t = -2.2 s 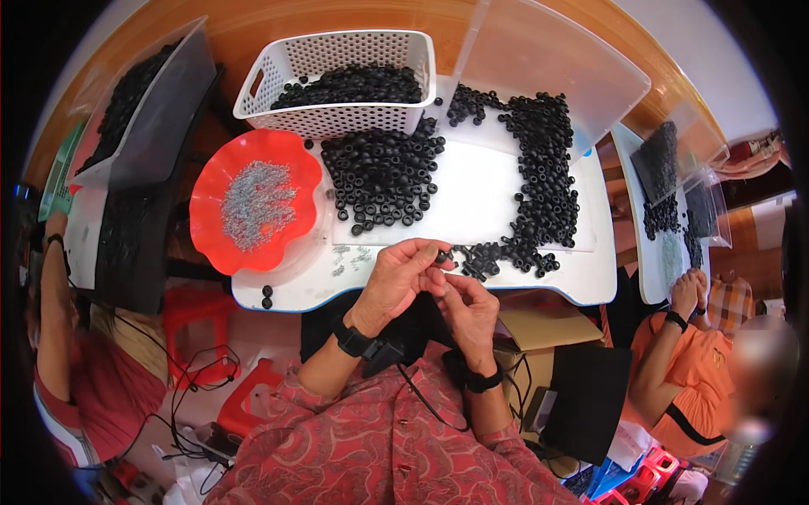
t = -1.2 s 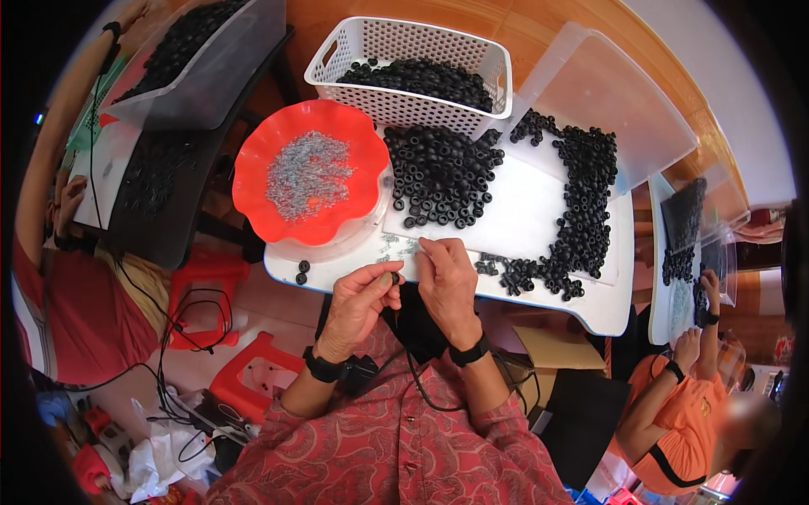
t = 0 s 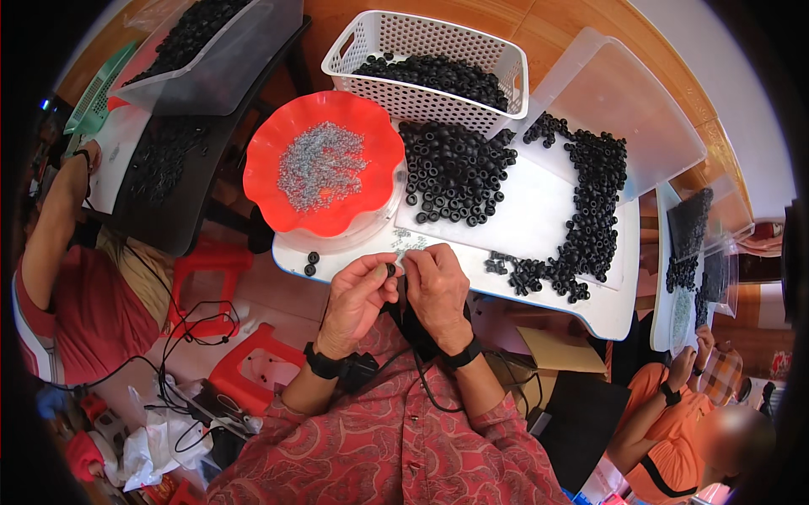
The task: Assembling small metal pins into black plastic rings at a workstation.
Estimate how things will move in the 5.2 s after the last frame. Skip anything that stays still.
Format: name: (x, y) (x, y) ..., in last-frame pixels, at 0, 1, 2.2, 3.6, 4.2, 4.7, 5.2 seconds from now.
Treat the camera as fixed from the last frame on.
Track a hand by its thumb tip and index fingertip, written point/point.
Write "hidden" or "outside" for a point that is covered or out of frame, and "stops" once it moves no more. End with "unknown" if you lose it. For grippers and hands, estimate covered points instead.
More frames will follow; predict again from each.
black plastic ring: (391, 269) (409, 280) (451, 277) (462, 287) (461, 287) (462, 288) (457, 279)
small metal pin: (401, 258) (412, 278) hidden hidden hidden hidden hidden
small black plastic insert: hidden hidden (505, 277) (474, 280) stops
left hand: (379, 268)/(393, 256) (400, 277)/(414, 267) (442, 271)/(457, 266) (454, 281)/(470, 274) (452, 282)/(469, 275) (453, 282)/(470, 278) (444, 273)/(464, 269)
right hand: (412, 261)/(415, 257) (421, 280)/(425, 276) (506, 284)/(510, 278) (475, 288)/(482, 274) (473, 286)/(474, 274) stops

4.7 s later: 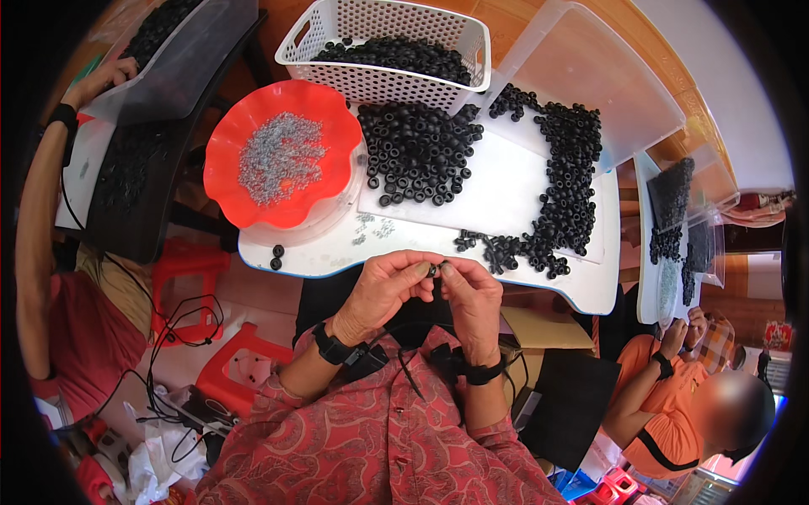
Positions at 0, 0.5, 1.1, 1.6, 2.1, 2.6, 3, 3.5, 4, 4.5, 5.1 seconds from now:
black plastic ring: (432, 270) (426, 261) (428, 263) (430, 266) (429, 268) (428, 269) (422, 267) (414, 264) (406, 262) (401, 262) (432, 124)
right hand: (446, 270)/(444, 259) (440, 269)/(441, 256) (436, 268)/(440, 255) (439, 271)/(442, 261) (438, 275)/(441, 265) (436, 275)/(438, 267) (428, 277)/(431, 266) (422, 284)/(425, 275) (429, 278)/(433, 263) (419, 277)/(420, 252) (424, 281)/(424, 268)

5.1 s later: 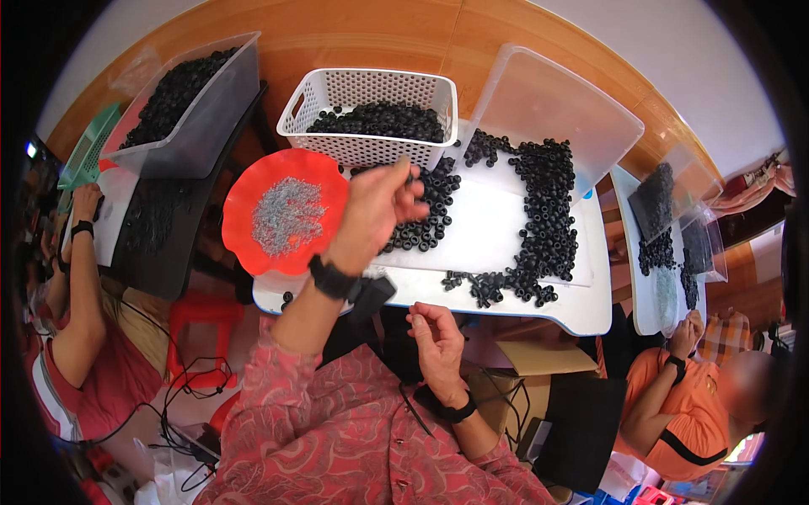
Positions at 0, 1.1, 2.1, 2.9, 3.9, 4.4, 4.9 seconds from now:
small metal pin: hidden hidden hidden hidden hidden (399, 278) (393, 296)
left hand: (401, 159)/(417, 173) (442, 292)/(439, 287) (435, 310)/(441, 302) (359, 296)/(371, 287) (361, 293)/(375, 283) (361, 291)/(377, 280) (374, 291)/(387, 282)
right hand: (417, 317)/(417, 306) (490, 308)/(497, 302) (441, 322)/(446, 307) (398, 285)/(392, 270) (397, 283)/(397, 272) (404, 279)/(404, 274) (399, 299)/(404, 286)

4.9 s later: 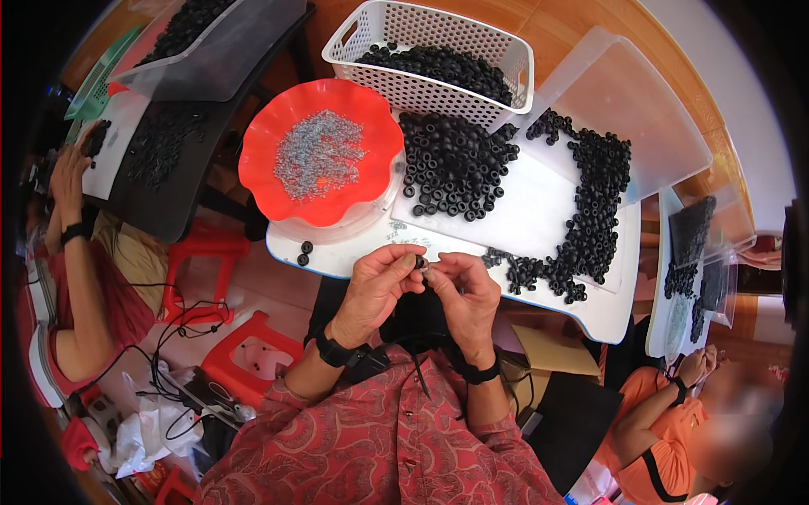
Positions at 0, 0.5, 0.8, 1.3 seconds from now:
left hand: (407, 257)/(422, 249) (415, 263)/(427, 256) (414, 270)/(427, 268) (412, 277)/(428, 279)
right hand: (433, 272)/(442, 258) (432, 276)/(441, 258) (425, 281)/(436, 261) (421, 290)/(429, 271)

